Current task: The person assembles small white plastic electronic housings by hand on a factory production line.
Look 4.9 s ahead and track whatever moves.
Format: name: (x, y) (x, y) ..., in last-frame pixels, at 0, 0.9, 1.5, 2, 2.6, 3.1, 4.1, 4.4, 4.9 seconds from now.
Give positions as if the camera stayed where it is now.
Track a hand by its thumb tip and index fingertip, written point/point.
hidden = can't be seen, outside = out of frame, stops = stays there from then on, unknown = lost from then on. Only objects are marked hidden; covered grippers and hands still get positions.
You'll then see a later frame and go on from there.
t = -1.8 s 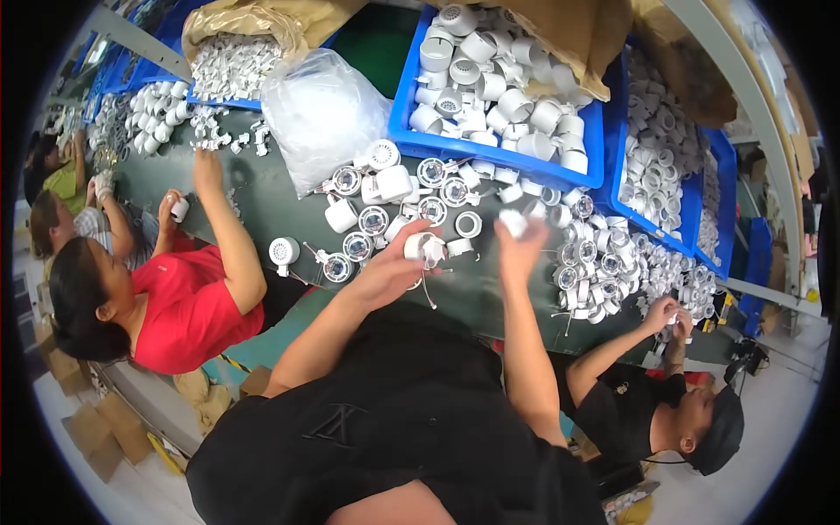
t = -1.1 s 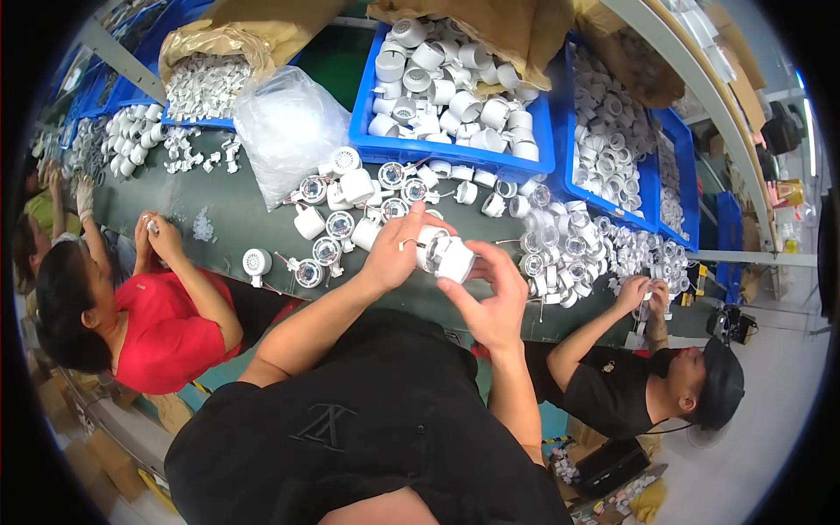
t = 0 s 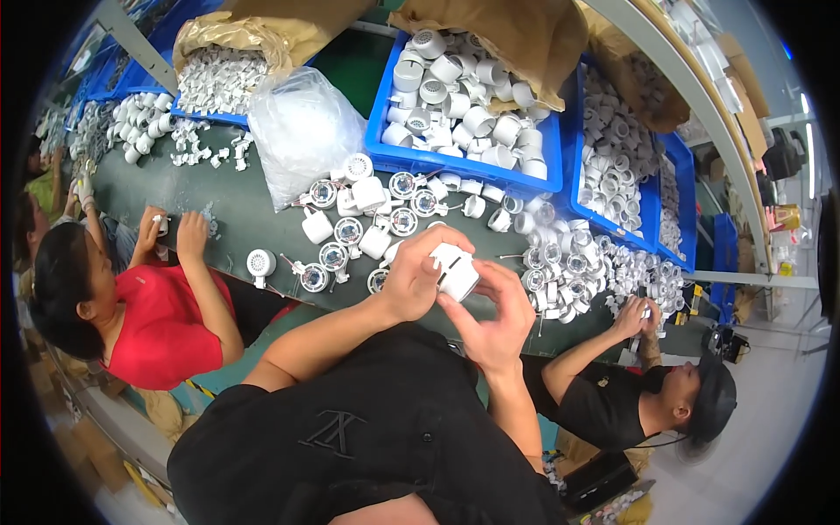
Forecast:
white wired module: (445, 260) (474, 262) (511, 240) (510, 190) (457, 245) hidden hidden hidden hidden
white plastic sleeve: (458, 280) (473, 270) (495, 244) (496, 186) hidden hidden hidden hidden hidden
white outer housing: hidden hidden hidden (469, 210) (447, 245) (387, 256) hidden hidden hidden
assembled white housing: hidden hidden hidden hidden hidden (310, 280) (254, 250) (246, 247) hidden
assembled white housing: (316, 227) (316, 227) (316, 227) (316, 227) (316, 227) (316, 227) (240, 210) hidden hidden
assembled white housing: hidden hidden hidden hidden hidden hidden hidden (356, 254) (326, 265)
left hand: (429, 263)/(465, 250) (457, 216)/(484, 218) (424, 149)/(418, 139) (461, 200)/(466, 183) (439, 264)/(459, 229) (356, 240)/(382, 226) (286, 267)/(265, 249) (276, 254)/(256, 244) (319, 283)/(292, 264)
right hand: (444, 295)/(478, 265) (508, 242)/(486, 214) (518, 237)/(504, 224) (507, 182)/(516, 174) (448, 270)/(485, 221) (378, 273)/(402, 237) (289, 254)/(294, 227) (351, 240)/(366, 206) (360, 236)/(374, 211)

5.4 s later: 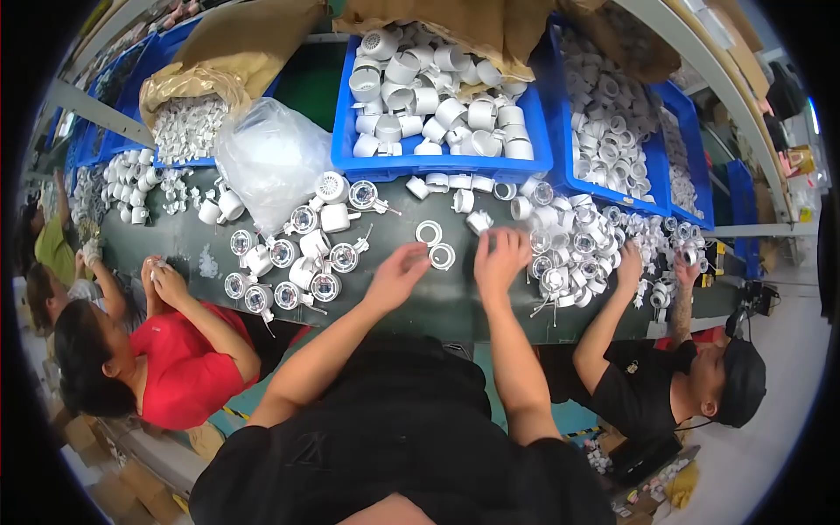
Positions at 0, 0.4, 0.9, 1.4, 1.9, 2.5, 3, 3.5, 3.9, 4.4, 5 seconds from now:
white wired module: hidden (471, 242) (381, 285) (405, 301) (413, 279) (407, 284) (434, 294) (530, 226) (503, 179) (461, 225) (400, 244)
white plastic sleeve: (429, 234) (429, 234) (430, 232) (422, 269) (418, 306) (416, 308) (436, 311) (515, 226) (485, 168) hidden hidden
white outer housing: hidden hidden hidden hidden hidden hidden hidden (487, 149) (480, 136) (438, 212) (395, 251)
left hand: (429, 267)/(425, 249) (432, 263)/(430, 258) (379, 268)/(391, 261) (416, 273)/(427, 280) (396, 235)/(438, 254) (430, 288)/(433, 274) (433, 304)/(467, 281) (482, 150)/(468, 144) (479, 148)/(477, 117) (428, 211)/(449, 185) (358, 241)/(399, 231)
right hand: (481, 238)/(494, 229) (458, 249)/(479, 230) (424, 246)/(437, 214) (420, 295)/(437, 274) (426, 320)/(438, 287) (423, 318)/(430, 294) (478, 277)/(443, 235) (539, 230)/(533, 212) (486, 186)/(520, 165) (430, 236)/(479, 200) (368, 269)/(415, 203)

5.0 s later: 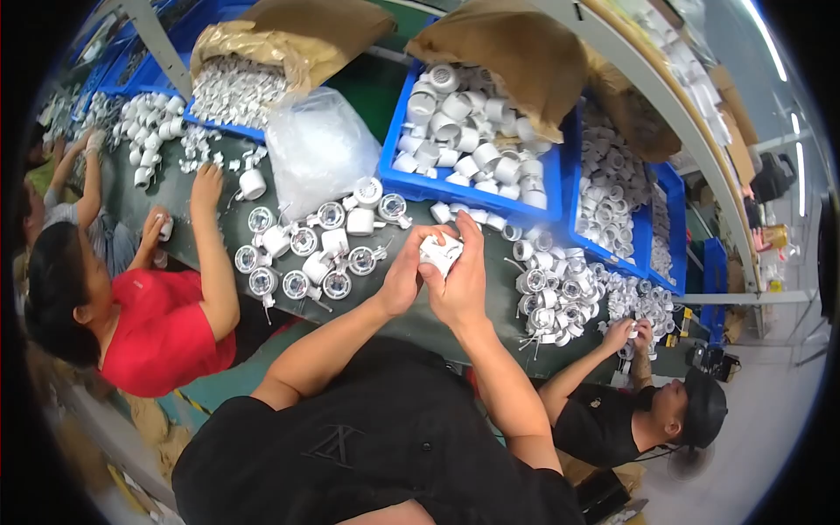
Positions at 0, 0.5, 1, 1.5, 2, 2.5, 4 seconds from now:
white outer housing: (438, 257) (361, 253) hidden hidden hidden hidden hidden
white plastic sleeve: (449, 272) (449, 272) (482, 323) (502, 352) (469, 305) (464, 296) (448, 303)
white wired module: hidden hidden hidden (489, 285) (433, 288) stops
left hand: (409, 241)/(442, 242) (360, 236)/(350, 235) (509, 292)/(517, 275) (488, 278)/(488, 272) (411, 281)/(436, 263) (419, 277)/(437, 260) (442, 282)/(445, 280)
right hand: (414, 267)/(461, 221) (401, 270)/(423, 233) (470, 326)/(488, 313) (489, 361)/(510, 332) (456, 324)/(480, 281) (463, 308)/(478, 274) (433, 321)/(463, 289)

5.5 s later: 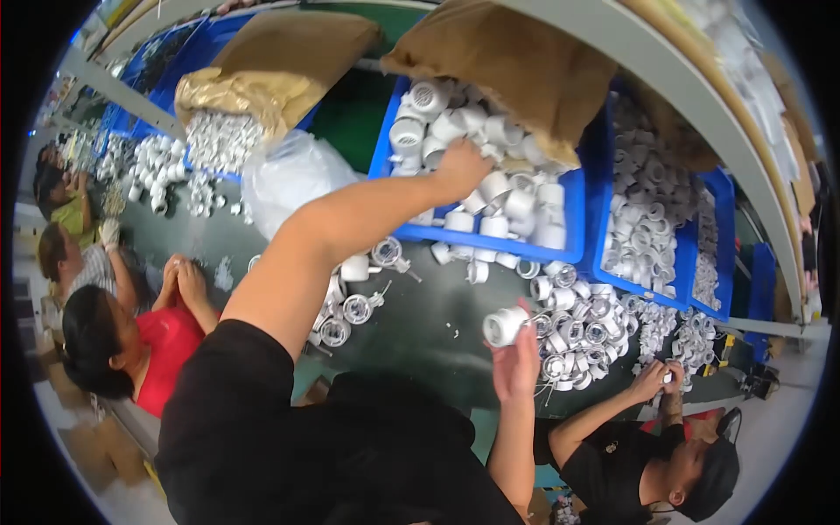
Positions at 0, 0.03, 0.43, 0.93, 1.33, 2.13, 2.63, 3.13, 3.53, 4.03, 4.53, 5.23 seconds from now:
white plastic sleeve: (499, 329) (502, 335) (461, 328) hidden hidden hidden hidden hidden hidden hidden hidden hidden
white wired module: (516, 322) (519, 325) (481, 335) (399, 374) (388, 345) hidden hidden hidden hidden hidden hidden hidden
white outer housing: (488, 154) (491, 153) (434, 294) (393, 375) (384, 349) hidden hidden hidden hidden hidden hidden hidden
white plastic sleeve: hidden hidden hidden hidden hidden (484, 288) (485, 417) (464, 376) (430, 388) (434, 392) (445, 435) (496, 343)
white wired module: hidden hidden hidden hidden hidden (540, 324) (518, 319) (437, 356) (428, 365) (430, 379) (447, 435) (515, 340)
left hand: (472, 173)/(482, 163) (474, 176)/(485, 163) (431, 310)/(448, 269) (357, 381)/(426, 352) (358, 331)/(401, 325) (462, 314)/(467, 301) (514, 330)/(525, 306) (436, 328)/(455, 335) (421, 329)/(442, 349) (430, 344)/(451, 362) (453, 441)/(469, 421) (444, 195)/(460, 181)
right hand: (528, 324)/(517, 300) (531, 329)/(520, 305) (450, 341)/(493, 312) (369, 397)/(437, 332) (362, 371)/(397, 303) (476, 296)/(493, 288) (503, 422)/(496, 407) (453, 392)/(477, 366) (423, 399)/(445, 382) (423, 405)/(442, 390) (495, 433)/(501, 370) (529, 348)/(518, 321)

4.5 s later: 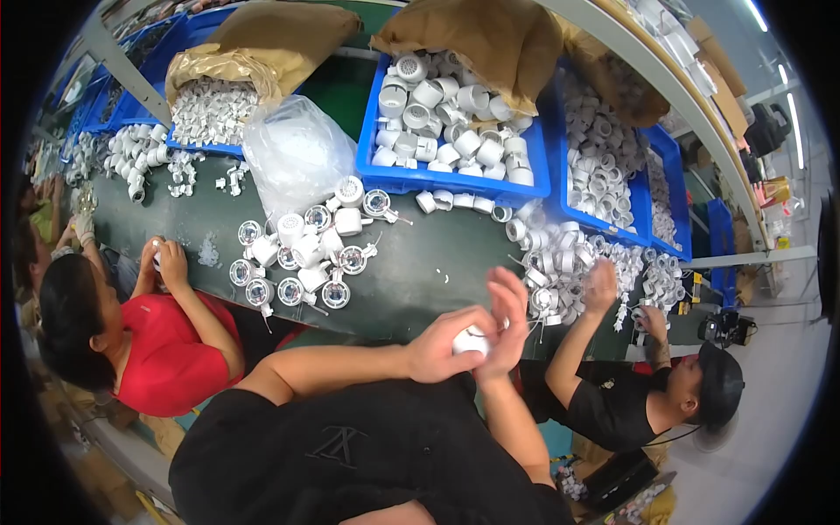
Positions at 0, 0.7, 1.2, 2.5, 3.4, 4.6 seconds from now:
white plastic sleeve: (470, 344) (489, 272) (483, 242) hidden hidden hidden
white wired module: (474, 339) (506, 264) (493, 251) hidden hidden hidden
white outer housing: hidden (423, 153) (477, 215) hidden hidden hidden
white wired module: hidden hidden hidden hidden (399, 278) (450, 282)
white plastic sleeve: hidden hidden hidden (501, 212) (489, 229) (461, 297)
left hand: (480, 345)/(488, 328) (419, 160)/(431, 148) (488, 205)/(493, 210) (362, 271)/(380, 270) (396, 257)/(406, 263) (435, 251)/(462, 272)
right hand: (520, 321)/(506, 272) (520, 270)/(504, 252) (469, 261)/(504, 230) (429, 236)/(443, 219) (476, 239)/(487, 241) (454, 313)/(474, 281)

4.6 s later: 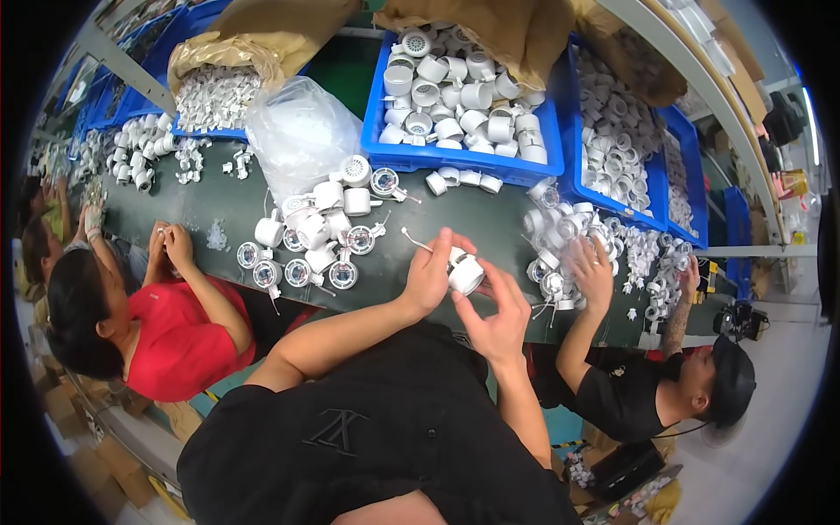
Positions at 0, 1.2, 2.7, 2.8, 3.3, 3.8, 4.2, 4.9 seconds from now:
white wired module: (457, 261) (479, 266) (514, 228) (513, 228) (515, 250) (449, 264) (441, 269) hidden
white plastic sleeve: (466, 277) (483, 275) (503, 238) (502, 239) (499, 258) (441, 261) hidden hidden
white outer housing: hidden hidden (459, 137) (453, 133) (442, 126) (436, 247) (431, 260) hidden
left hand: (441, 228)/(469, 250) (476, 248)/(498, 262) (421, 156)/(428, 155) (416, 152)/(423, 150) (447, 134)/(453, 114) (422, 215)/(453, 227) (396, 233)/(451, 234) (341, 229)/(345, 190)
right hand: (460, 294)/(482, 260) (516, 248)/(479, 239) (528, 230)/(510, 214) (526, 230)/(509, 218) (512, 256)/(517, 236) (430, 279)/(460, 238) (421, 282)/(456, 233) (535, 225)/(537, 216)

